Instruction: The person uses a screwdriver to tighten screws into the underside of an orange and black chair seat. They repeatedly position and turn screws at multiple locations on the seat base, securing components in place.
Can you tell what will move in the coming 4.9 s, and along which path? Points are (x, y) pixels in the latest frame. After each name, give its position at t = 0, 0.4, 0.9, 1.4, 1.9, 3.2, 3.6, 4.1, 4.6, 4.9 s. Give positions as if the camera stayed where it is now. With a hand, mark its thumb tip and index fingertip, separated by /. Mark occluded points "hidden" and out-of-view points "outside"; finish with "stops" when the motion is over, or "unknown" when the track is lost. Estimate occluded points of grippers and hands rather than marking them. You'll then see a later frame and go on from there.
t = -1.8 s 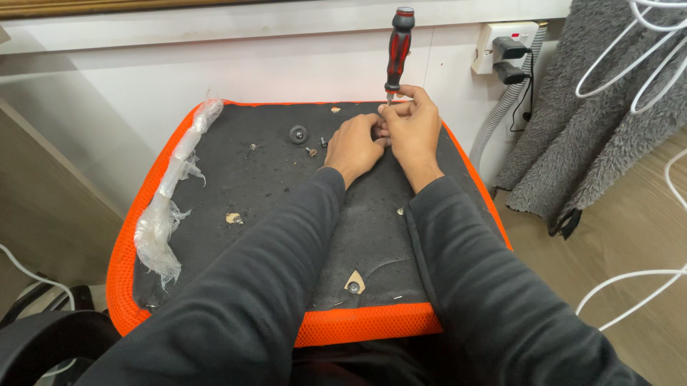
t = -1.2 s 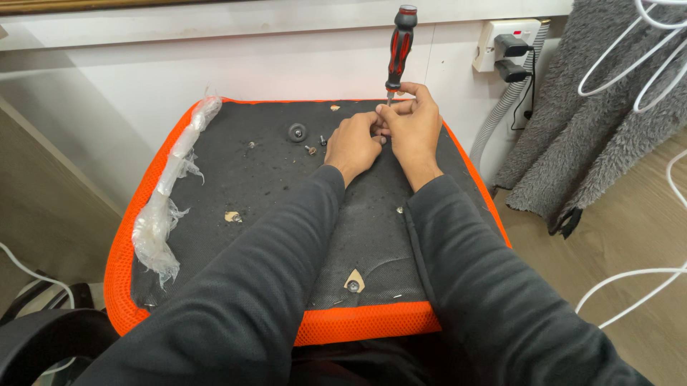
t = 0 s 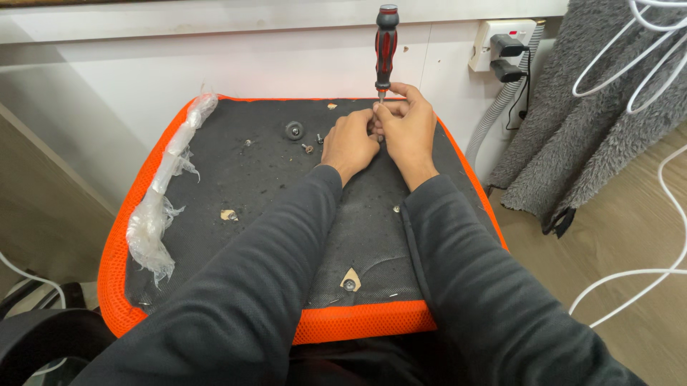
red and black screwdriver: (384, 58) (391, 56) (398, 59) (385, 57) (383, 56) (389, 55) (395, 58) (396, 57) (399, 59) (413, 67)
left hand: (375, 137)/(377, 127) (376, 131)/(377, 127) (381, 129)/(377, 127) (381, 129)/(375, 128) (379, 127)/(376, 125) (383, 125)/(379, 129) (386, 125)/(378, 130) (385, 125)/(380, 127) (388, 135)/(380, 136) (386, 138)/(380, 134)
right hand: (376, 104)/(389, 87) (379, 106)/(392, 87) (376, 106)/(391, 88) (377, 107)/(391, 86) (373, 99)/(390, 76) (379, 81)/(400, 49) (378, 83)/(401, 60) (380, 84)/(399, 55) (382, 83)/(405, 65) (390, 86)/(407, 59)

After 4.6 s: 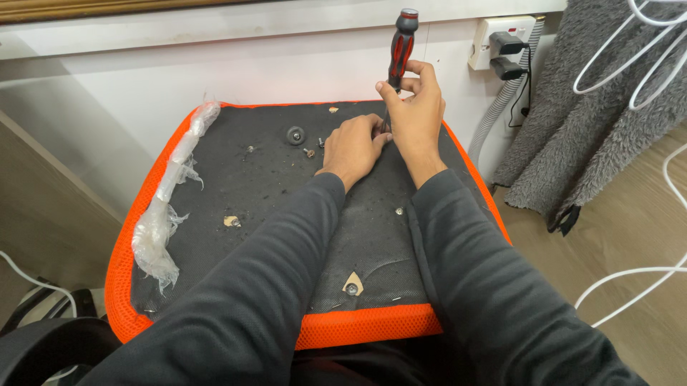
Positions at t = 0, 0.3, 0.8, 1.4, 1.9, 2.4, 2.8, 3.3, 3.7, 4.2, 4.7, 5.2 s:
red and black screwdriver: (398, 60) (412, 67) (407, 66) (400, 62) (416, 64) (418, 64) (395, 72) (391, 76) (394, 81) (396, 94) (383, 105) (375, 99)
left hand: (389, 136)/(380, 137) (387, 139)/(380, 136) (384, 138)/(381, 135) (385, 140)/(381, 137) (387, 149)/(380, 116) (309, 122)/(299, 103) (319, 151)/(321, 142) (310, 130)/(313, 126) (229, 110)/(234, 114) (227, 132)/(227, 116) (265, 148)/(263, 142) (274, 145)/(269, 143)
right hand: (381, 85)/(404, 66) (390, 87)/(406, 60) (390, 92)/(408, 51) (381, 89)/(405, 52) (394, 88)/(424, 60) (394, 82)/(425, 57) (372, 92)/(393, 67) (368, 94)/(390, 70) (368, 95)/(389, 72) (362, 100)/(381, 87) (354, 105)/(359, 105) (349, 95)/(351, 101)

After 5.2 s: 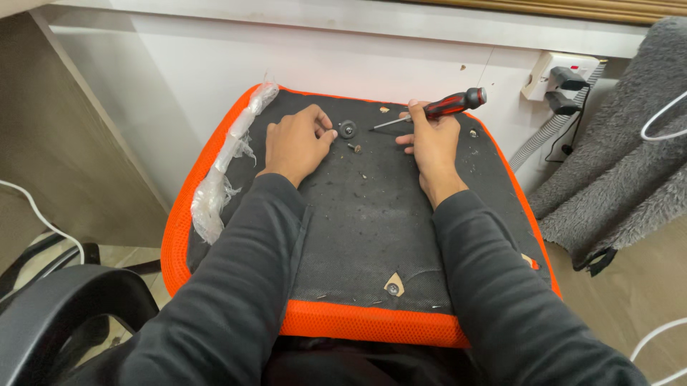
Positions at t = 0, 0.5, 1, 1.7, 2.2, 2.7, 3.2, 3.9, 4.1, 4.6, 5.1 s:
red and black screwdriver: (438, 108) (441, 109) (407, 96) (335, 84) (329, 79) (318, 68) (315, 55) (315, 51) (312, 51) (308, 52) (317, 57)
left hand: (331, 136)/(326, 133) (321, 134)/(322, 131) (266, 107)/(274, 101) (277, 126)/(286, 107) (280, 131)/(291, 111) (300, 121)/(306, 111) (301, 118)/(304, 116) (309, 118)/(301, 113) (309, 120)/(300, 115) (299, 119)/(302, 114) (306, 124)/(302, 116)
right hand: (414, 100)/(412, 106) (417, 102)/(415, 107) (379, 92)/(377, 93) (306, 96)/(317, 95) (299, 97)/(311, 92) (292, 90)/(309, 84) (289, 74)/(316, 61) (294, 80)/(316, 54) (299, 82)/(312, 64) (294, 82)/(311, 58) (289, 74)/(310, 66)

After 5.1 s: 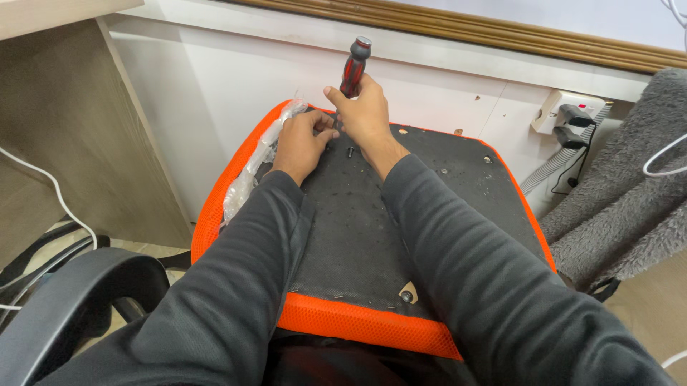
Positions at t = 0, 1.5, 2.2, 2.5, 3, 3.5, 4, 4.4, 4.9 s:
red and black screwdriver: (351, 76) (343, 81) (336, 78) stops
right hand: (326, 89)/(343, 83) (334, 58)/(354, 30) (333, 55)/(343, 28) (332, 48)/(350, 32) (338, 48)/(348, 37) (333, 44)/(349, 38) (332, 46)/(343, 33) (333, 43)/(354, 40) (340, 44)/(348, 29)

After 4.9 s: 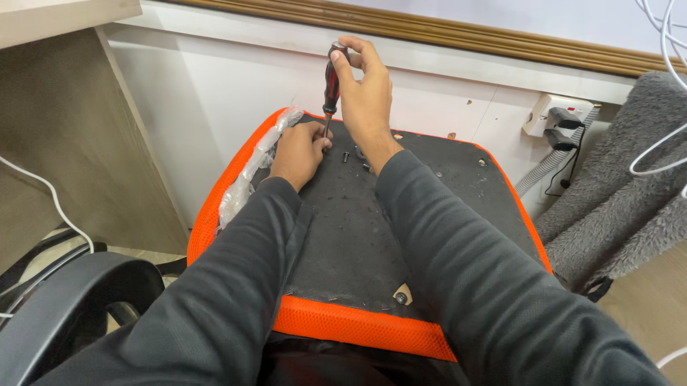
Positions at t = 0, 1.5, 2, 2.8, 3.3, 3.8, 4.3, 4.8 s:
red and black screwdriver: (332, 86) (351, 95) (360, 105) (386, 140) (379, 136) (380, 131) (377, 127) (373, 121)
left hand: (324, 142)/(326, 137) (332, 145)/(325, 143) (307, 134)/(319, 129) (312, 145)/(323, 142) (299, 133)/(314, 123) (300, 149)/(315, 127) (312, 157)/(320, 136) (306, 157)/(314, 148)
right hand: (335, 55)/(343, 41) (347, 78)/(369, 50) (366, 87)/(387, 61) (407, 130)/(435, 129) (399, 125)/(418, 119) (397, 120)/(417, 115) (391, 115)/(414, 107) (384, 107)/(407, 96)

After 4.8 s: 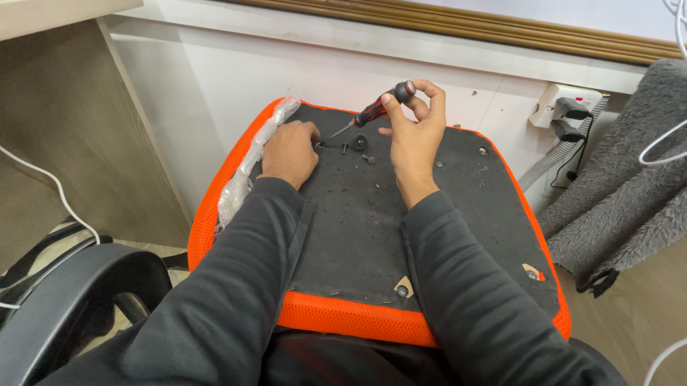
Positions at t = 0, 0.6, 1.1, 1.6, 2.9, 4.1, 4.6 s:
red and black screwdriver: (375, 109) (350, 87) (336, 75) (336, 75) (342, 78) (463, 134) (478, 123)
left hand: (307, 148)/(315, 138) (307, 144)/(314, 137) (315, 138)/(322, 126) (321, 126)/(329, 123) (333, 128)/(326, 126) (381, 172)/(370, 135) (421, 157)/(425, 145)
right hand: (387, 95)/(410, 83) (349, 70)/(373, 43) (339, 66)/(342, 21) (322, 51)/(343, 30) (336, 54)/(356, 21) (497, 112)/(501, 119) (504, 97)/(515, 99)

